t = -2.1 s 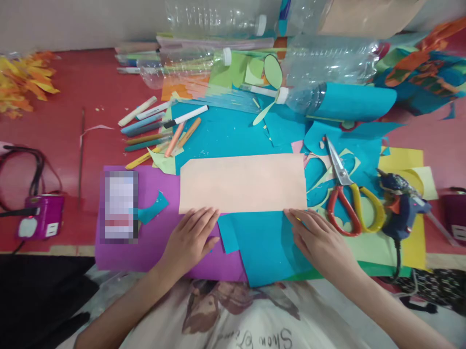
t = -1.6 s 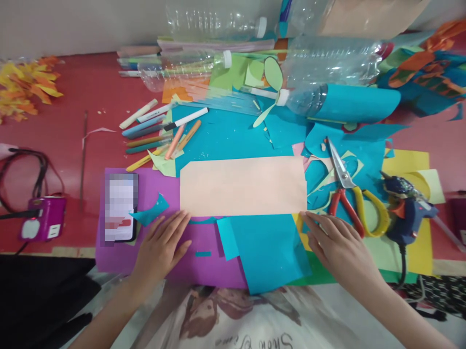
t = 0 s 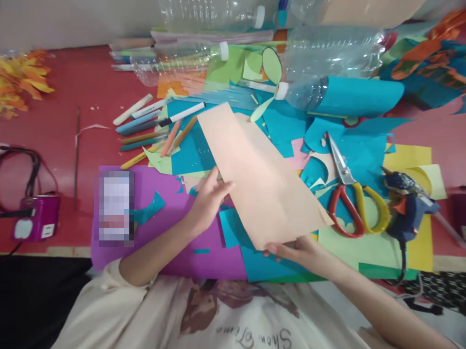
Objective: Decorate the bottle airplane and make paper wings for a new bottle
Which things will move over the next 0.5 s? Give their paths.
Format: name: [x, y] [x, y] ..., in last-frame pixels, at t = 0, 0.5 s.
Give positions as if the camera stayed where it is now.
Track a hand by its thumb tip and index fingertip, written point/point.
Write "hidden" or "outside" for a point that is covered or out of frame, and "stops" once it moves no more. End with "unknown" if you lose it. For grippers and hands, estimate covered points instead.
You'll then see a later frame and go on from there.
left hand: [238, 181]/[235, 162] [238, 181]/[228, 145]
right hand: [271, 244]/[266, 245] [298, 183]/[293, 207]

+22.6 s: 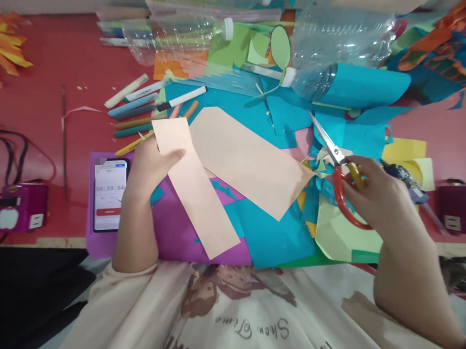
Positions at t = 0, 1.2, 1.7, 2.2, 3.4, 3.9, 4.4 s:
large peach paper sheet: [248, 162] [294, 185] [301, 187] [298, 178] [277, 176] [280, 177] [282, 177]
small clear bottle with white cap: [178, 41] [178, 41] [178, 41] [178, 41] [186, 40] [210, 82] [251, 150]
left hand: [182, 151]/[179, 137] [186, 136]/[179, 114] [224, 152]/[220, 150] [210, 139]/[198, 141] [164, 63]/[150, 3] unknown
right hand: [328, 181]/[335, 165] [361, 173]/[369, 167] [367, 166]/[371, 161] unknown

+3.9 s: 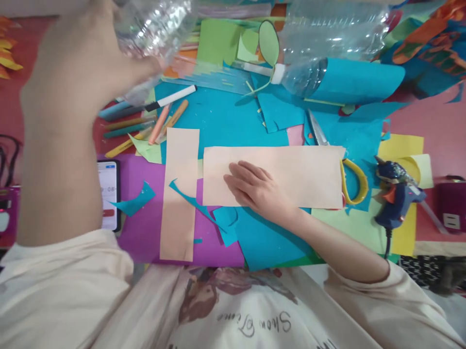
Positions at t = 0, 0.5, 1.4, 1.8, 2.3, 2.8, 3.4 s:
large peach paper sheet: [273, 176] [273, 177] [282, 175] [282, 168] [277, 166] stops
small clear bottle with white cap: [194, 80] [231, 150] [251, 134] [244, 140] [234, 142] [235, 140] [230, 144]
right hand: [235, 190]/[224, 179] [239, 188]/[236, 154] [251, 178]/[273, 133] [258, 179]/[265, 136] [251, 184]/[255, 144] [249, 182]/[255, 140] [244, 187]/[252, 144]

